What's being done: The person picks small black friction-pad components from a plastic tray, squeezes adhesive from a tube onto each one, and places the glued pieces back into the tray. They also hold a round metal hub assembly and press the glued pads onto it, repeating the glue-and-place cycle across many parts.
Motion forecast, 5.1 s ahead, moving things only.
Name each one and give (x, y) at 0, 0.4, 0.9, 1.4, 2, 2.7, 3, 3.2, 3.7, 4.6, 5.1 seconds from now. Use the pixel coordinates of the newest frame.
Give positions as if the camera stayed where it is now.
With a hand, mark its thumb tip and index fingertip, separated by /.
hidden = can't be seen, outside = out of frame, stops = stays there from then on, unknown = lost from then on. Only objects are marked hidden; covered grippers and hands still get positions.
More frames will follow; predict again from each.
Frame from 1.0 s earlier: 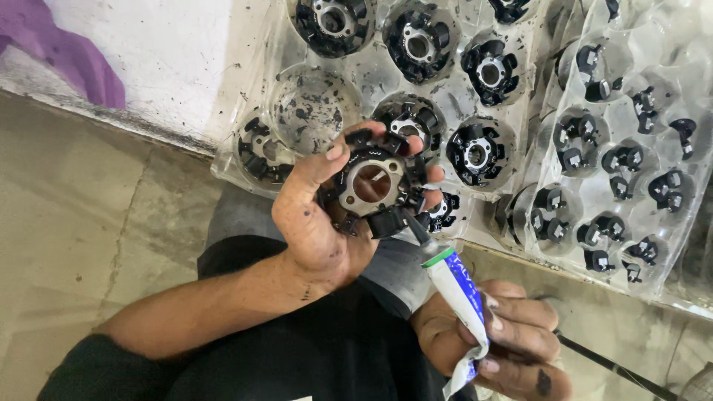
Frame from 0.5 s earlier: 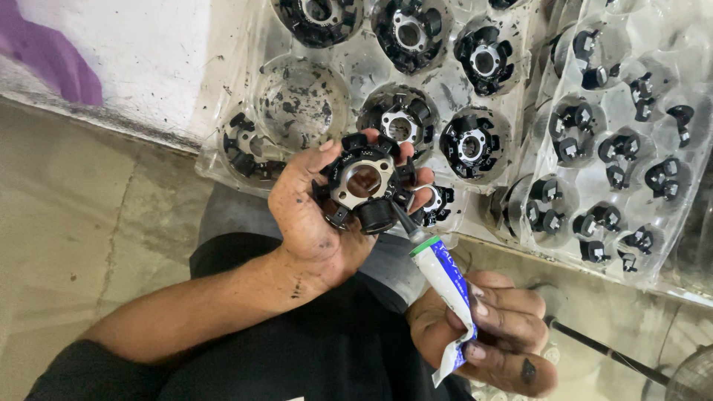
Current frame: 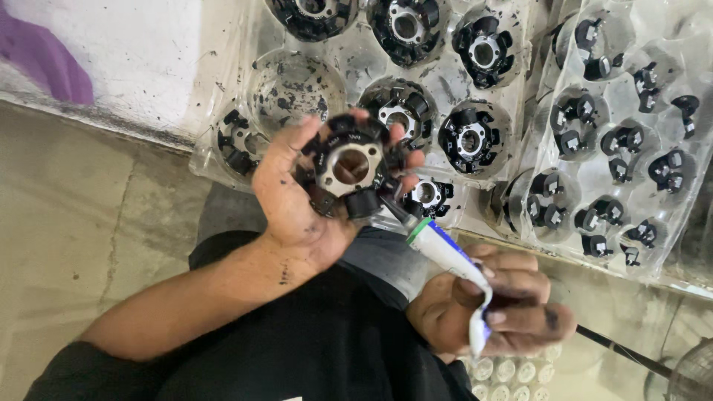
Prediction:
white and blue adhesive tube: (451, 256) (470, 224) (428, 218) (397, 189) (381, 222) (464, 246) (466, 257) (463, 250) (450, 324) (425, 348) (431, 355)
black round stator with metal hub: (351, 167) (294, 93) (299, 112) stops
black round stator with metal hub: (313, 7) (313, 7) (313, 7) (313, 7) (313, 7) (314, 5) (314, 1) (331, 39) (337, 240) (345, 306) (347, 299)
left hand: (302, 118)/(359, 116) (306, 35)/(305, 34) (329, 118)/(332, 110) (388, 224)/(375, 182) (382, 244)/(373, 214) (320, 30)/(302, 6) (340, 25)/outside (345, 67)/(309, 35) (299, 211)/(343, 172) (350, 308)/(382, 268) (339, 287)/(378, 256)
right hand: (476, 282)/(507, 311) (497, 233)/(518, 217) (443, 212)/(463, 207) (428, 198)/(427, 175) (401, 221)/(413, 202) (486, 259)/(479, 242) (496, 265)/(486, 242) (492, 263)/(483, 235) (452, 352)/(465, 337) (436, 386)/outside (440, 396)/outside

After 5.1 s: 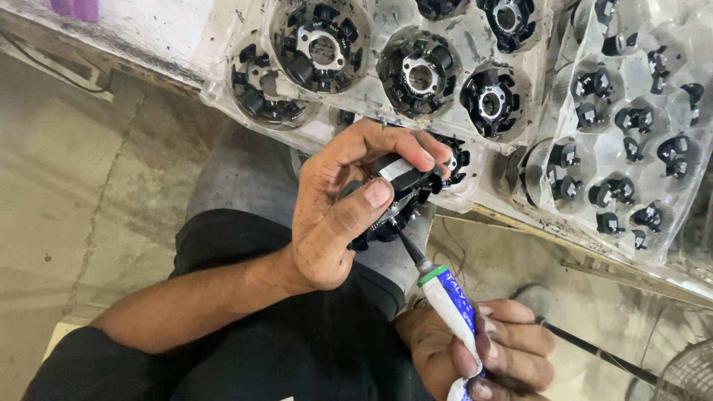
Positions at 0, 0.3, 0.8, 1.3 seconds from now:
white and blue adhesive tube: (452, 311) (452, 309) (502, 278) (447, 302)
black round stator with metal hub: (390, 198) (382, 200) (375, 184) (376, 187)
left hand: (379, 190)/(415, 174) (360, 177)/(397, 160) (326, 145)/(381, 136) (336, 144)/(389, 142)
right hand: (464, 351)/(481, 379) (466, 353)/(485, 376) (557, 325)/(579, 291) (438, 326)/(472, 359)

